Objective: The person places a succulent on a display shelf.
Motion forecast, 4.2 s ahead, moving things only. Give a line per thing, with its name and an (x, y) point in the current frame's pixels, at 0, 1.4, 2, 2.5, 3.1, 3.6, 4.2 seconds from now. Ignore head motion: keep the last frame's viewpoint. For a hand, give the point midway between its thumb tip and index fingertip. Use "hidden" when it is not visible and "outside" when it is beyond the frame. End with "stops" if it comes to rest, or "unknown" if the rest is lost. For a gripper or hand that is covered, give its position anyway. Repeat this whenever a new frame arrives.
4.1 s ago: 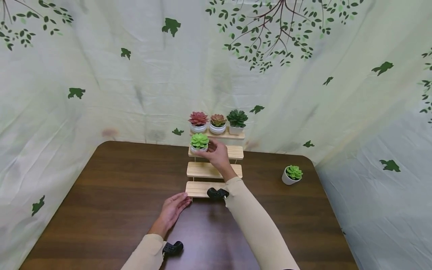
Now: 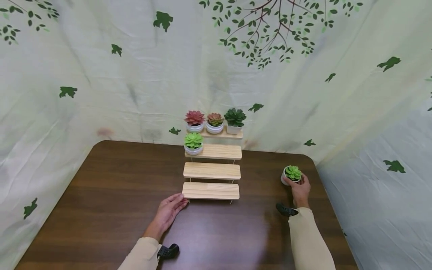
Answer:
green succulent in tall white pot: (291, 175) (276, 176) (263, 164) (250, 155) (228, 144) (219, 143) (215, 144)
right hand: (286, 175) (271, 176) (258, 164) (244, 154) (223, 142) (215, 142) (211, 143)

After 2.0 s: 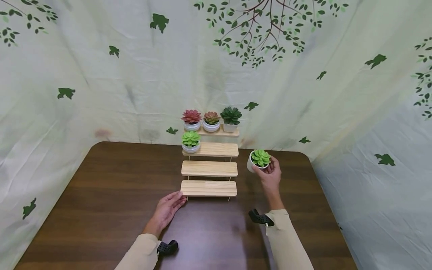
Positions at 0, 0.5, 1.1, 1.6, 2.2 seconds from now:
green succulent in tall white pot: (259, 160) (246, 151) (225, 141) (216, 141) (213, 141)
right hand: (254, 161) (241, 151) (220, 140) (212, 140) (208, 141)

